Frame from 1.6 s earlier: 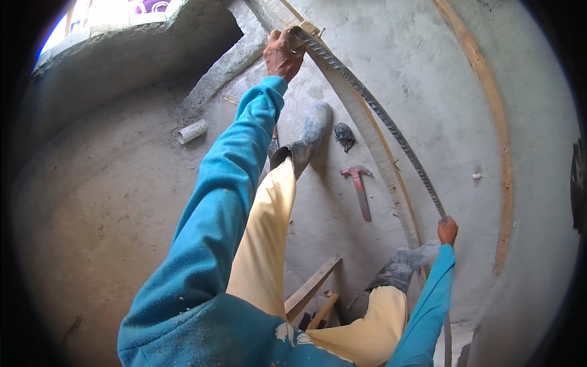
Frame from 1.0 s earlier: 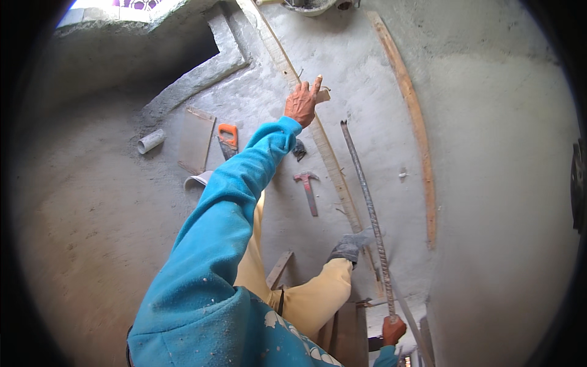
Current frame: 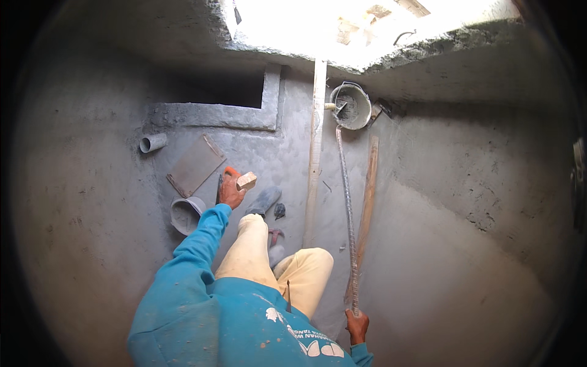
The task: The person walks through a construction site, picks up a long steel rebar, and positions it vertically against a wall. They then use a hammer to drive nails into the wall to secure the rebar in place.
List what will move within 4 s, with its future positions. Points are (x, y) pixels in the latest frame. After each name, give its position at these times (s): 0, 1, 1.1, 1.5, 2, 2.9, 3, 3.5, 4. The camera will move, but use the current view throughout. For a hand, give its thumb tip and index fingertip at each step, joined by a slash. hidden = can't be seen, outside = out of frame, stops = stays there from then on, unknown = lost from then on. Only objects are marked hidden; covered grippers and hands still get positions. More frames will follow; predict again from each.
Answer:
ribbed steel rebar crowbar: (350, 220) (347, 168) (349, 167) (378, 153) (381, 144) (406, 90) (407, 88) (412, 72) (382, 121)
small wooden block: (246, 181) (308, 105) (310, 105) (324, 85) (326, 81) (327, 80) (328, 81) (330, 79) (324, 79)
left hand: (244, 190)/(240, 178) (300, 116)/(300, 107) (301, 116)/(302, 107) (317, 95)/(318, 85) (323, 84)/(317, 80) (322, 82)/(318, 79) (322, 84)/(319, 83) (325, 82)/(321, 79) (321, 81)/(316, 79)
right hand: (348, 311)/(349, 318) (372, 271)/(374, 271) (377, 268)/(380, 274) (415, 260)/(415, 268) (434, 244)/(433, 248) (501, 125)/(495, 133) (504, 115)/(498, 125) (502, 86)/(504, 100) (450, 205)/(450, 192)

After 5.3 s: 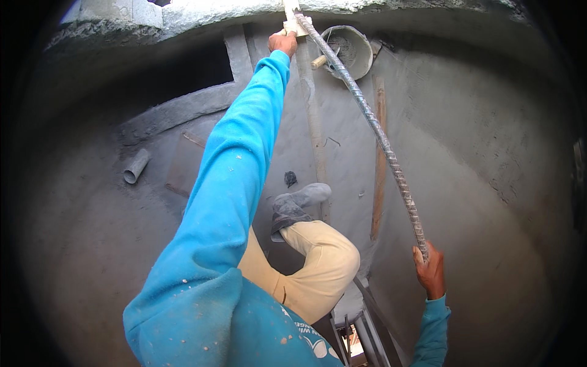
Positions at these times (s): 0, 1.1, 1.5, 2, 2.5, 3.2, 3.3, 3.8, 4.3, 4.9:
ribbed steel rebar crowbar: (383, 139) (358, 131) (353, 136) (327, 124) (318, 113) (315, 111) (323, 114) (370, 132) (370, 158) (367, 154)
small wooden block: (298, 27) (303, 26) (304, 28) (304, 28) (304, 28) (317, 33) (318, 32) (323, 28) (394, 65) (394, 65)
left hand: (294, 35)/(287, 34) (298, 30)/(291, 33) (341, 70)/(337, 79) (330, 83)/(326, 88) (326, 82)/(323, 88) (293, 35)/(292, 14) (293, 36)/(290, 18) (302, 37)/(289, 21) (323, 77)/(335, 77) (346, 80)/(336, 85)
right hand: (416, 249)/(420, 252) (386, 243)/(392, 244) (373, 229)/(381, 229) (338, 208)/(345, 206) (331, 191)/(337, 190) (340, 196)/(345, 196) (350, 204)/(356, 204) (408, 247)/(411, 249) (407, 273)/(392, 257) (386, 263)/(387, 275)

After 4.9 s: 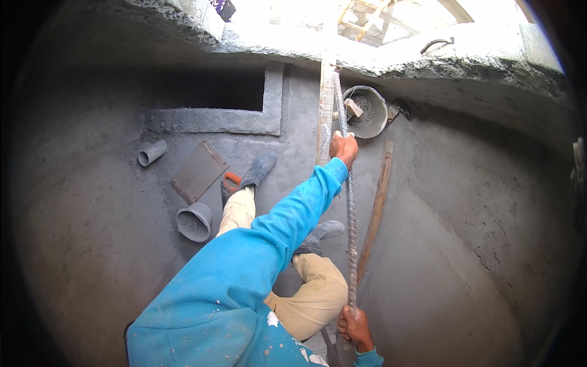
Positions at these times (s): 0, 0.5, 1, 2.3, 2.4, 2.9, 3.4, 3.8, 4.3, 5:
ribbed steel rebar crowbar: (351, 202) (353, 204) (353, 201) (328, 241) (330, 238) (354, 225) (355, 198) (359, 193) (355, 192) (370, 198)
small wooden block: (353, 108) (353, 108) (353, 108) hidden hidden (347, 91) (336, 79) (330, 75) (332, 75) (335, 78)
left hand: (351, 134)/(343, 137) (349, 134)/(340, 137) (357, 128)/(352, 136) (352, 99)/(355, 92) (353, 101)/(357, 94) (331, 90)/(322, 80) (327, 82)/(321, 78) (331, 80)/(323, 76) (331, 84)/(320, 72) (329, 84)/(325, 70)
right hand: (345, 305)/(344, 317) (351, 304)/(349, 317) (344, 309)/(346, 318) (302, 324)/(298, 327) (303, 322)/(299, 326) (319, 328)/(317, 332) (334, 339)/(335, 342) (349, 343)/(352, 354) (349, 336)/(348, 344) (370, 329)/(370, 342)

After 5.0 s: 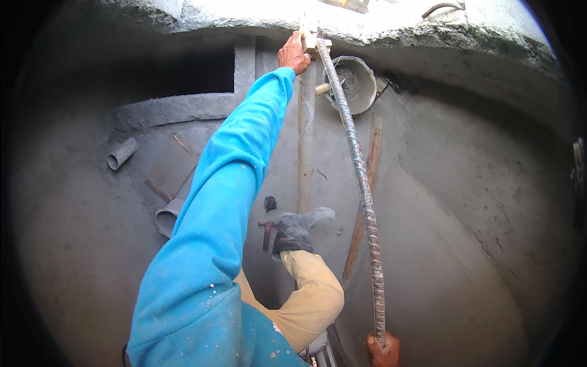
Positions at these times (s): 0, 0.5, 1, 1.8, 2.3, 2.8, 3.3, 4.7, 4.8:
ribbed steel rebar crowbar: (364, 188) (412, 185) (450, 155) (355, 174) (355, 181) (346, 180) (331, 171) (307, 187) (309, 209)
small wooden block: (315, 43) (310, 47) (310, 48) (313, 49) (312, 49) (307, 46) (305, 42) (319, 76) (319, 98)
left hand: (307, 55)/(302, 39) (304, 56)/(308, 44) (306, 59)/(311, 49) (300, 59)/(303, 46) (296, 55)/(302, 46) (294, 53)/(298, 40) (295, 50)/(295, 34) (310, 77)/(321, 66) (312, 98)/(324, 91)
right hand: (371, 339)/(373, 350) (445, 365)/outside (515, 342)/(505, 342) (364, 324)/(373, 318) (366, 323)/(367, 318) (358, 317)/(360, 311) (341, 282)/(348, 282) (323, 289)/(327, 290) (320, 311)/(324, 313)

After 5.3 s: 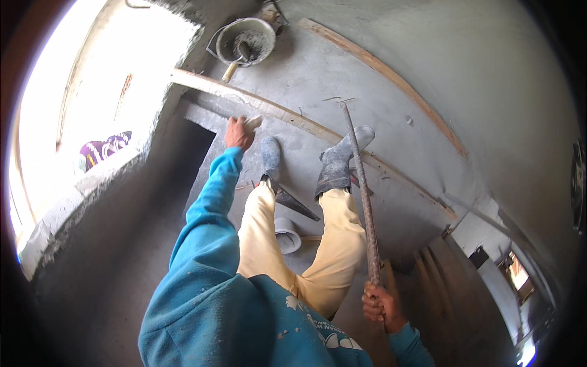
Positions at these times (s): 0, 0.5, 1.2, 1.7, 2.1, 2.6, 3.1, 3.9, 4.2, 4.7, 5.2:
ribbed steel rebar crowbar: (364, 193) (358, 199) (392, 226) (416, 270) (430, 276) (436, 260) (451, 250) (457, 237) (459, 228) (460, 224) (462, 224)
small wooden block: (253, 123) (227, 174) (217, 186) (291, 212) (380, 235) (393, 233) (425, 229) (421, 203) (421, 195) stops
left hand: (252, 130)/(246, 120) (229, 182)/(220, 175) (222, 192)/(214, 189) (298, 215)/(284, 208) (378, 242)/(367, 232) (393, 236)/(383, 233) (424, 231)/(416, 227) (418, 205)/(414, 201) (422, 198)/(415, 194) stops
right hand: (372, 287)/(372, 295) (346, 270)/(348, 280) (364, 287)/(363, 297) (390, 312)/(387, 316) (413, 309)/(411, 312) (434, 300)/(434, 296) (458, 279)/(457, 280) (478, 273)/(479, 271) (481, 269)/(483, 268) (486, 264)/(487, 264) (487, 262)/(489, 262)

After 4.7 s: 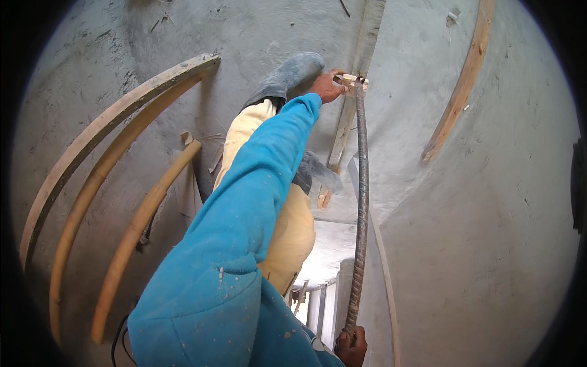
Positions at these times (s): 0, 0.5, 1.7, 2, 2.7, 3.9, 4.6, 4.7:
ribbed steel rebar crowbar: (363, 206) (380, 208) (320, 169) (312, 165) (324, 141) (325, 164) (313, 152) (312, 150)
small wooden block: (351, 82) (353, 81) (346, 78) (346, 78) (346, 78) (342, 90) (350, 85) (350, 85)
left hand: (344, 91)/(342, 75) (345, 91)/(344, 74) (340, 118)/(336, 121) (337, 117)/(333, 119) (341, 107)/(336, 109) (335, 96)/(333, 81) (346, 83)/(340, 84) (350, 85)/(341, 86)
right hand: (346, 333)/(345, 333) (368, 343)/(367, 344) (297, 252)/(306, 247) (290, 244)/(294, 241) (318, 193)/(321, 193) (324, 262)/(325, 266) (320, 232)/(320, 234) (317, 230)/(317, 232)

